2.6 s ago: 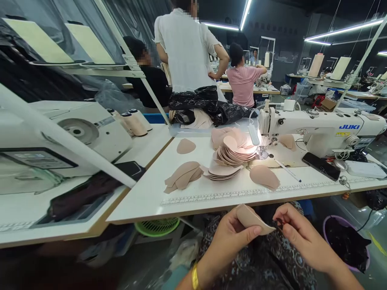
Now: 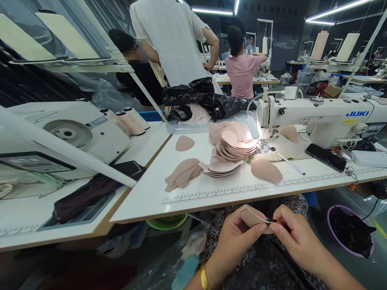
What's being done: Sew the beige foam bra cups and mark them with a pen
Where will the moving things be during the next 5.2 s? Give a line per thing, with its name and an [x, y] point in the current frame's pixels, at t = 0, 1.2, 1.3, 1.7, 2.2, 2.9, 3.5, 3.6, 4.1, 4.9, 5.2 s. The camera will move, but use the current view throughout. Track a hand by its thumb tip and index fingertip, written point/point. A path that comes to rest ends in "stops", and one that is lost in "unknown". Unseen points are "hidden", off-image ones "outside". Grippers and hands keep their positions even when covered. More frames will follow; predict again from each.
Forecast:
red thread snips: [270, 221] [270, 222] [272, 222] [278, 223] hidden hidden [313, 168] stops
beige foam bra cup: [254, 218] [255, 218] [256, 218] [255, 216] [255, 217] [209, 194] [183, 172] [183, 172] [183, 172] [183, 172] hidden
left hand: [269, 226]/[262, 228] [269, 226]/[264, 227] [269, 226]/[265, 227] [267, 222]/[261, 219] [267, 224]/[262, 222] [188, 192]/[193, 190] [154, 181]/[146, 177] [162, 180]/[157, 170] [201, 175]/[207, 180] [184, 167]/[192, 159] [210, 162]/[215, 166]
right hand: [270, 224]/[277, 232] [271, 223]/[278, 231] [274, 220]/[280, 229] [278, 222]/[284, 230] [278, 222]/[284, 233] [297, 177]/[297, 168] [255, 184]/[251, 179] [250, 179]/[245, 174] [243, 166]/[237, 170] [266, 173]/[264, 165] [248, 165]/[243, 165]

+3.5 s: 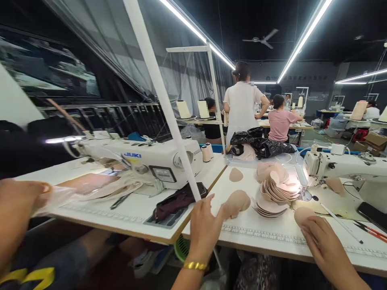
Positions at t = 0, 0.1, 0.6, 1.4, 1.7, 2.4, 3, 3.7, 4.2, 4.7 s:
beige foam bra cup: hidden hidden hidden hidden hidden hidden hidden [259, 200] [243, 198] hidden
beige foam bra cup: hidden hidden hidden hidden hidden hidden hidden [304, 218] [312, 224] [314, 219]
left hand: [226, 203]/[220, 198] [229, 204]/[227, 194] [255, 208]/[258, 214] [242, 196]/[248, 190] [261, 196]/[264, 201] [260, 195]/[264, 190] [255, 186]/[256, 193] [248, 197]/[246, 203] [244, 192]/[246, 183] [275, 182]/[279, 188]
right hand: [305, 232]/[300, 225] [299, 225]/[294, 217] [290, 208]/[283, 211] [315, 223]/[312, 212] [294, 208]/[289, 207] [286, 214]/[283, 210] [289, 208]/[288, 217] [319, 217]/[322, 226] [331, 224]/[331, 225] [335, 232]/[331, 218]

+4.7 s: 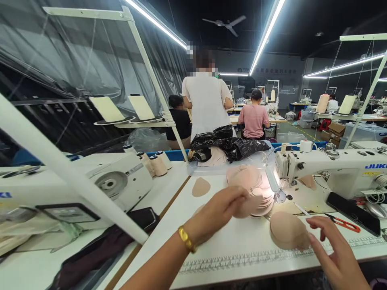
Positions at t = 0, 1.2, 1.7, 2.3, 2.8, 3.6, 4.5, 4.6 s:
beige foam bra cup: hidden hidden hidden hidden hidden [256, 200] [239, 239] [224, 222]
beige foam bra cup: hidden hidden hidden hidden hidden hidden [263, 238] [279, 223]
left hand: [244, 198]/[249, 203] [243, 203]/[244, 209] [234, 205]/[235, 210] [231, 212]/[241, 210] [236, 215]/[238, 224] [192, 224]/[187, 214] [234, 229]/[237, 228] [220, 219]/[221, 217]
right hand: [310, 240]/[306, 224] [273, 210]/[270, 214] [275, 208]/[271, 212] [300, 223]/[305, 231] [269, 212]/[266, 215] [305, 226]/[302, 220] [269, 227]/[270, 233] [281, 216]/[280, 220]

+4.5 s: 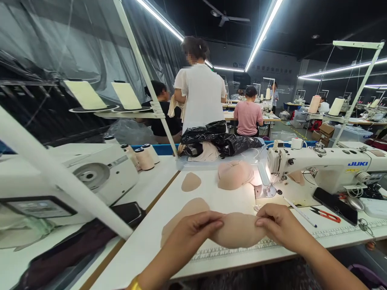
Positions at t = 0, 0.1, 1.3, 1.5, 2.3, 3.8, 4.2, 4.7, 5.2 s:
white marking pen: [301, 213] [301, 213] [301, 213] [294, 201] outside outside outside outside outside
stack of beige foam bra cups: [276, 228] [276, 228] [253, 289] outside outside outside outside outside outside
beige foam bra cup: [229, 230] [214, 215] [198, 216] stops
beige foam bra cup: [252, 229] [268, 215] hidden hidden hidden hidden hidden hidden hidden
left hand: [224, 221]/[227, 221] [209, 211]/[211, 210] unknown
right hand: [258, 219]/[259, 224] [269, 208]/[269, 212] [291, 214]/[287, 201] [297, 208]/[290, 206] outside outside outside outside outside

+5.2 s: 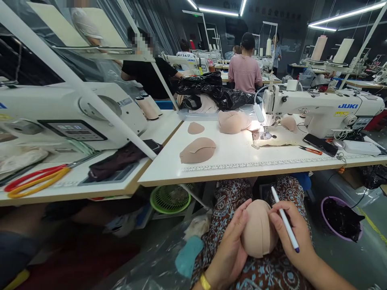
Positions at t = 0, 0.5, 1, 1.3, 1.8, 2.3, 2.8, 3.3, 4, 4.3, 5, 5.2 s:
white marking pen: [285, 219] [270, 204] [294, 236] [285, 220] [280, 230] [285, 235] [292, 227] [279, 213] [287, 204] [278, 211] [296, 209] [292, 208]
stack of beige foam bra cups: [259, 229] [263, 238] [262, 233] [261, 231] [258, 228] [257, 226] [257, 227] [262, 238] [262, 228] [263, 230] [248, 241] [249, 244]
left hand: [247, 208]/[251, 200] [251, 208]/[264, 210] [249, 209]/[261, 212] [256, 213]/[258, 204] [252, 208]/[257, 206] [246, 205]/[251, 198] [249, 211]/[251, 200] [252, 212]/[262, 205] [249, 205]/[262, 201] [249, 207]/[261, 199] [232, 246]/[247, 204] [233, 251]/[248, 206]
right hand: [271, 215]/[270, 213] [279, 200]/[268, 198] [282, 241]/[281, 230] [272, 220]/[272, 213] [264, 228]/[267, 223] [270, 239]/[271, 225] [278, 218]/[278, 214] [277, 215]/[266, 203] [281, 207]/[275, 195] [269, 218]/[270, 195] [295, 202]/[289, 213] [291, 200]/[287, 215]

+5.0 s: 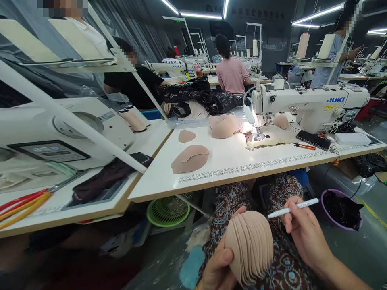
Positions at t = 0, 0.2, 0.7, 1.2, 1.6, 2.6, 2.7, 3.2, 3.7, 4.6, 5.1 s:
white marking pen: [293, 208] [290, 207] [293, 209] [293, 212] [296, 212] [292, 216] [292, 215] [288, 217] [288, 219] [288, 216] [290, 226]
left hand: [231, 254]/[245, 208] [233, 259]/[247, 210] [235, 256]/[248, 209] [235, 258]/[245, 211] [234, 257]/[245, 215] [241, 256]/[249, 216] [241, 257]/[249, 216] [242, 257]/[250, 217] [242, 256]/[251, 216] [244, 257]/[251, 216] [244, 253]/[251, 215]
right hand: [292, 201]/[288, 212] [288, 199]/[286, 214] [291, 201]/[289, 216] [291, 203]/[289, 219] [293, 205]/[290, 221] [290, 210]/[287, 224] [289, 209]/[285, 223] [284, 211]/[279, 226] [281, 214]/[275, 228] [284, 211]/[280, 226] [282, 225]/[276, 237]

